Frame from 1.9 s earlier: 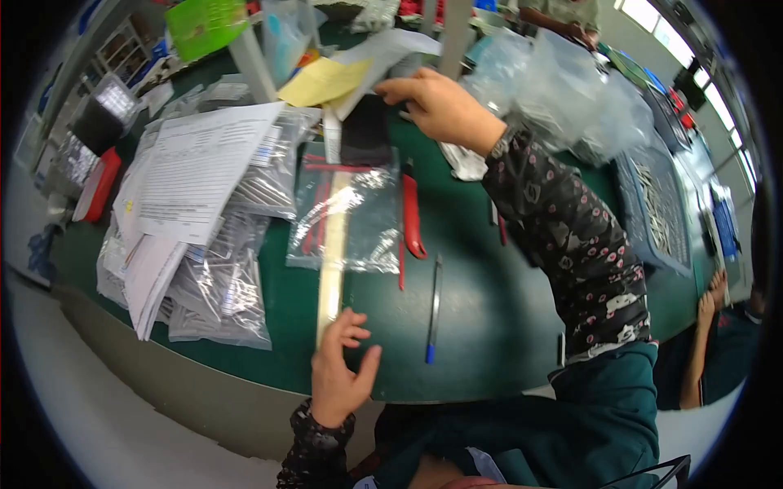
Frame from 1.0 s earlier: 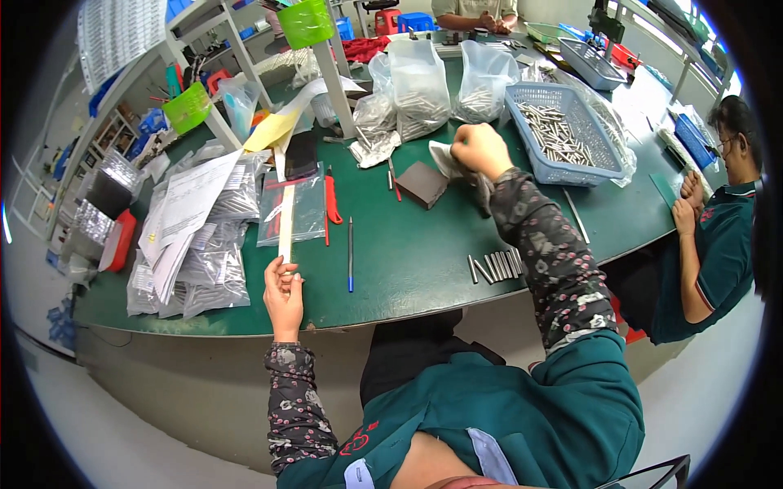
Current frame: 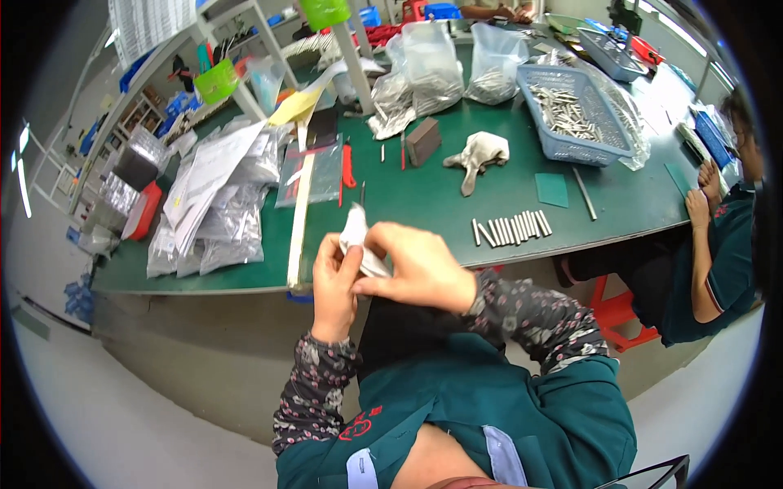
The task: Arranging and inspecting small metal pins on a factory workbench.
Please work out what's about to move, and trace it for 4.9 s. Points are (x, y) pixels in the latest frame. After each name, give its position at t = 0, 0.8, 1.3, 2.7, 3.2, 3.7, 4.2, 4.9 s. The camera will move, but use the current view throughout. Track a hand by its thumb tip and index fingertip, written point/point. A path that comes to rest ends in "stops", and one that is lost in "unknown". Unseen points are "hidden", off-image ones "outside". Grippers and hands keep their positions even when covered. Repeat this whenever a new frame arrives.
grey-white work glove: (361, 242) (391, 243) (365, 240) (368, 228) (363, 201) (372, 260) (376, 238) (335, 261)
left hand: (352, 245)/(353, 247) (360, 263)/(348, 265) (361, 228)/(370, 204) (437, 143)/(475, 153) (340, 143)/(399, 154) (348, 212)/(402, 207) (316, 191)/(419, 150) (304, 208)/(338, 172)
right hand: (358, 283)/(373, 249) (396, 220)/(411, 222) (388, 292)/(379, 281) (347, 337)/(346, 327) (349, 315)/(358, 309) (407, 242)/(421, 238) (452, 220)/(450, 210) (368, 348)/(384, 338)

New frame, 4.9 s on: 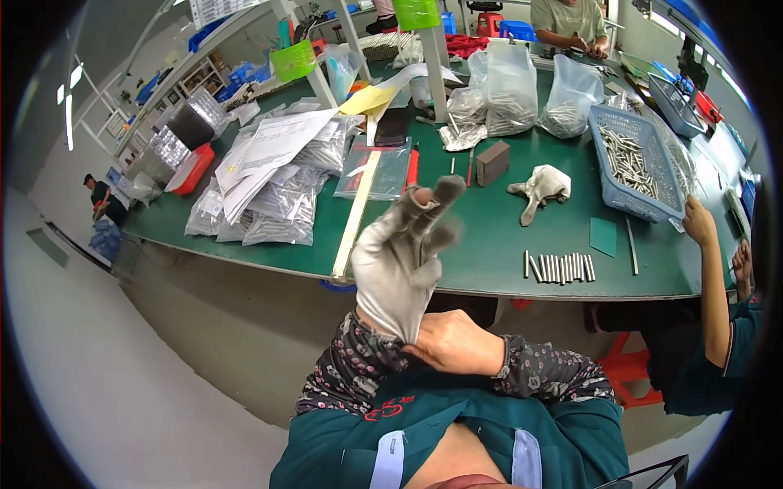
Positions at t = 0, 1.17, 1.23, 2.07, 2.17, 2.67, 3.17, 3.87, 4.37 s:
grey-white work glove: (544, 187) (544, 187) (544, 187) (530, 205) (528, 210) (467, 215) (442, 236) (454, 216) (457, 222)
left hand: (380, 204)/(421, 175) (359, 230)/(401, 190) (348, 227)/(404, 190) (447, 269)/(434, 189) (450, 269)/(441, 194) (464, 243)/(431, 216) (430, 223)/(425, 225) (481, 275)/(478, 269) (476, 283)/(473, 277)
right hand: (403, 353)/(420, 346) (568, 189)/(560, 168) (568, 190)/(561, 174) (551, 169)/(542, 180) (548, 176)/(539, 185) (482, 207)/(473, 210) (457, 241)/(461, 219) (469, 200)/(444, 201) (456, 199)/(445, 206)

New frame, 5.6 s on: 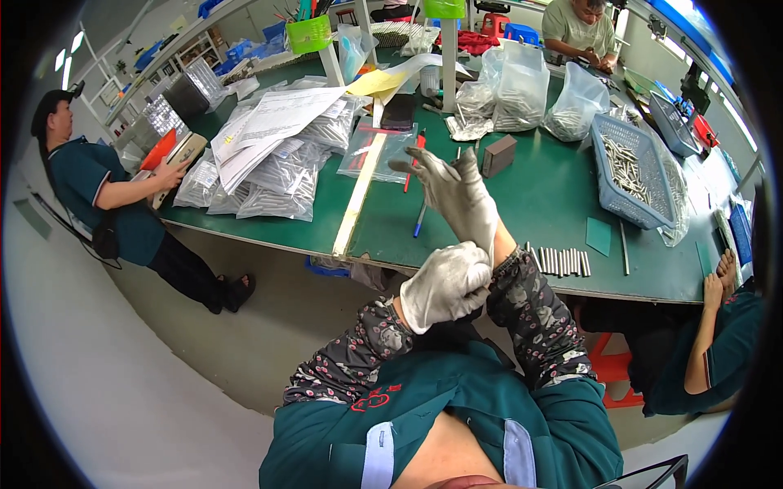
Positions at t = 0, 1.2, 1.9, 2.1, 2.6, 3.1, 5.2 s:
grey-white work glove: (459, 196) (458, 245) (450, 254) (449, 251) (453, 252) (457, 284) (468, 260)
left hand: (485, 291)/(482, 282) (372, 214)/(371, 202) (347, 221)/(344, 208) (346, 222)/(343, 208) (354, 227)/(360, 206) (427, 274)/(429, 270) (411, 272)/(422, 254)
right hand: (467, 148)/(405, 164) (529, 208)/(413, 200) (486, 235)/(431, 236) (480, 226)/(438, 230) (460, 252)/(441, 233) (432, 300)/(430, 281) (481, 230)/(421, 224)

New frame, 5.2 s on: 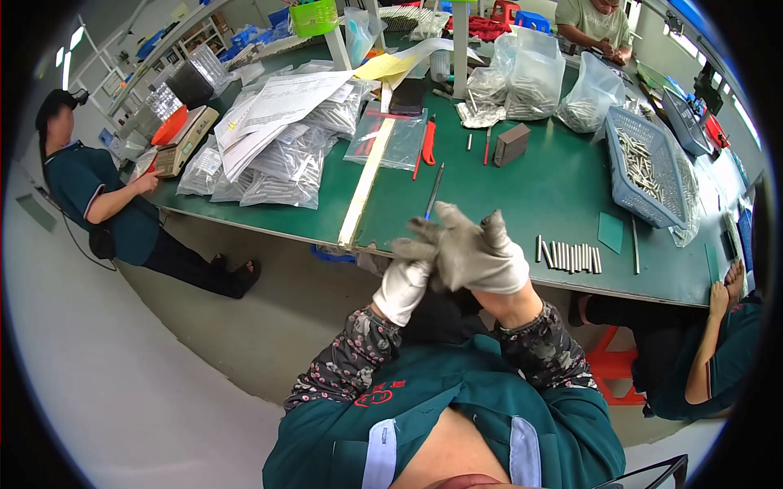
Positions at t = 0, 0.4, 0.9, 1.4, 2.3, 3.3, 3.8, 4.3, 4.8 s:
grey-white work glove: (475, 253) (468, 231) (499, 228) (486, 268) (472, 267) (479, 259) (476, 264) (464, 231) (476, 227)
left hand: (415, 265)/(426, 246) (485, 286)/(470, 272) (496, 329)/(500, 318) (450, 246)/(440, 228) (410, 245)/(393, 232) (431, 252)/(412, 222) (412, 240)/(402, 227) (495, 304)/(473, 271) (501, 324)/(501, 312)
right hand: (489, 223)/(425, 215) (473, 202)/(434, 196) (528, 175)/(443, 169) (495, 246)/(419, 237) (444, 233)/(410, 217) (434, 237)/(423, 203) (434, 244)/(416, 219) (450, 211)/(412, 174) (490, 186)/(443, 148)

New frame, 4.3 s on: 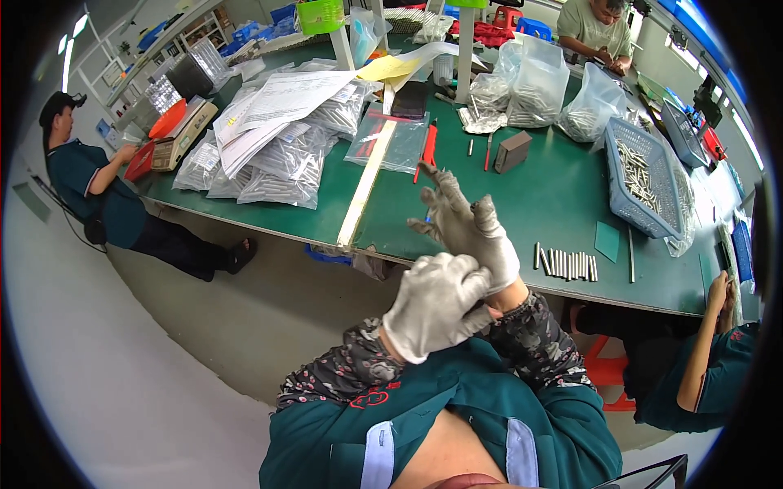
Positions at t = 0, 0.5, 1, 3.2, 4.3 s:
left hand: (500, 308)/(479, 276) (503, 328)/(504, 317) (489, 300)/(484, 290) (474, 296)/(477, 267) (508, 295)/(531, 250)
right hand: (462, 215)/(425, 177) (504, 193)/(457, 153) (563, 176)/(485, 134) (425, 414)/(417, 415) (543, 369)/(538, 371)

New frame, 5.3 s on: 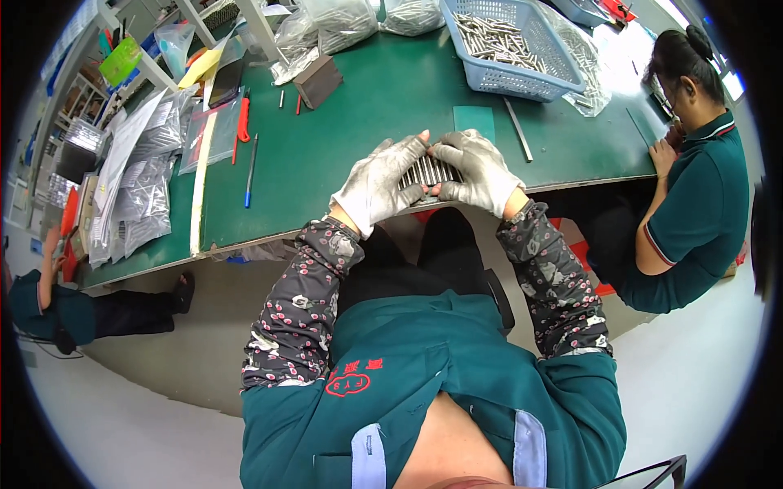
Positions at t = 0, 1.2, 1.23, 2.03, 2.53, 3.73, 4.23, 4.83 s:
bunch of small metal pins: (429, 171) (422, 175) (422, 175) (386, 185) (389, 195) (355, 128) (360, 128) (312, 118)
left hand: (421, 193)/(426, 133) (378, 193)/(373, 168) (373, 188)/(367, 167) (373, 201)/(375, 168) (374, 245)/(404, 238) (381, 137)/(377, 125) (383, 136)/(381, 114) (342, 115)/(328, 101)
right hand: (433, 197)/(431, 151) (475, 188)/(466, 170) (474, 188)/(465, 171) (388, 208)/(376, 166) (394, 215)/(374, 187) (396, 134)/(388, 108) (375, 123)/(375, 113) (342, 86)/(317, 61)

